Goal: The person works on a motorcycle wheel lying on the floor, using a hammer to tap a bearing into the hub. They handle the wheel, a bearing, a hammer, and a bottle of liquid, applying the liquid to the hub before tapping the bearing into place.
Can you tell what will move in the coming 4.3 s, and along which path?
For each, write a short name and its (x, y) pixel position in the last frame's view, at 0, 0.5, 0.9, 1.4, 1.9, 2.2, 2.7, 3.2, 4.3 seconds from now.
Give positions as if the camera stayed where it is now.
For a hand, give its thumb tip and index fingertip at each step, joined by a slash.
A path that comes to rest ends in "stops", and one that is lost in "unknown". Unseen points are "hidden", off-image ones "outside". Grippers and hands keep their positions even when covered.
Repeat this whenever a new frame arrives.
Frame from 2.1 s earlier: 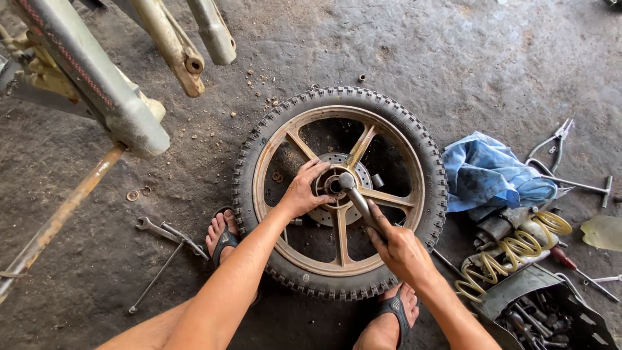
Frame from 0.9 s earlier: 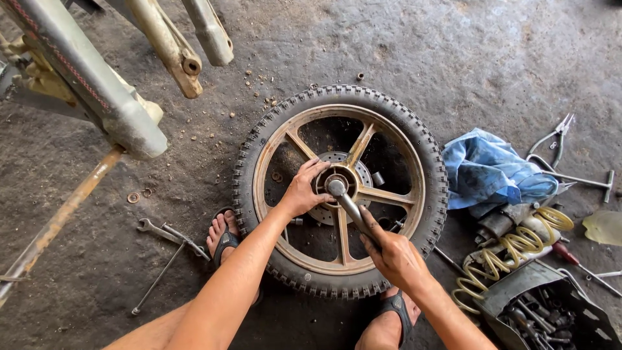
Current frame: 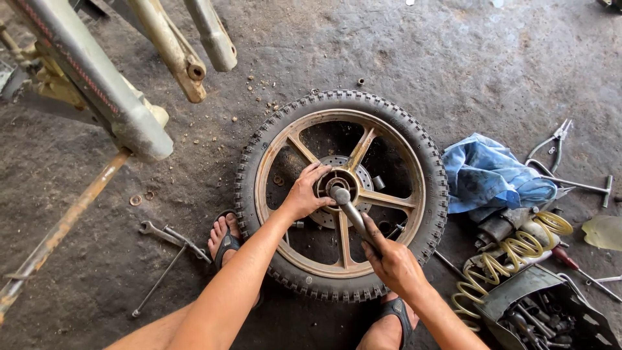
steel hammer: (358, 222) (360, 208) (357, 225) (359, 208) (354, 223) (352, 211) (360, 223) (363, 211) (364, 215)
right hand: (364, 247)/(366, 212) (364, 232)/(369, 197) (365, 250)/(365, 213) (363, 231)/(368, 196) (359, 247)/(363, 212) (356, 235)/(360, 201) (365, 249)/(371, 214) (364, 236)/(371, 200) (367, 239)/(371, 206)

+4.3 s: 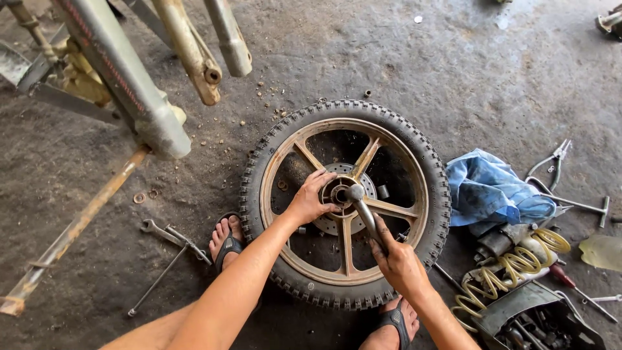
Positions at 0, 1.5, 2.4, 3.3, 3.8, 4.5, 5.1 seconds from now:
steel hammer: (369, 221) (355, 214) (350, 219) (354, 218) (367, 222) (370, 214) (387, 228)
left hand: (336, 212)/(335, 174) (338, 212)/(333, 173) (336, 213)/(334, 176) (338, 211)/(334, 174) (338, 211)/(335, 174) (337, 213)/(336, 175) (352, 217)/(347, 181)
right hand: (372, 245)/(377, 212) (358, 239)/(362, 207) (356, 242)/(360, 210) (358, 244)/(362, 212) (371, 248)/(375, 214) (371, 236)/(378, 207) (384, 253)/(396, 223)

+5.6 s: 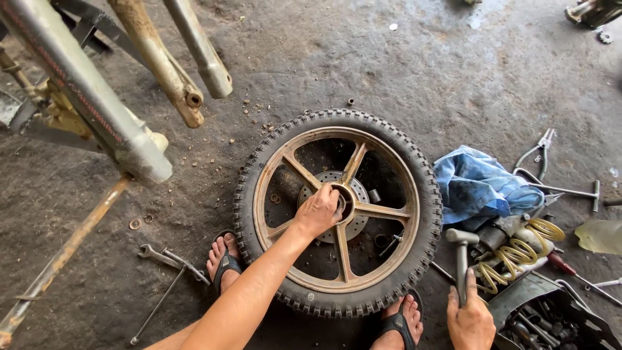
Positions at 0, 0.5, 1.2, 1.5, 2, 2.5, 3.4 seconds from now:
steel hammer: (462, 269) (447, 275) (452, 274) (457, 278) stops
small metal bearing: (337, 203) (338, 200) (338, 201) (334, 201) (332, 194) (341, 199) (326, 186)
left hand: (337, 210)/(331, 197) (340, 208)/(335, 191) (347, 205)/(328, 187) (342, 204)/(325, 192) (342, 195)/(323, 187) (340, 212)/(337, 194) (327, 182)/(332, 182)
right hand: (451, 290)/(472, 270) (438, 295)/(455, 282) (441, 290)/(456, 278) (421, 273)/(431, 253) (414, 284)/(430, 265) (447, 286)/(461, 275) (454, 285)/(455, 280)

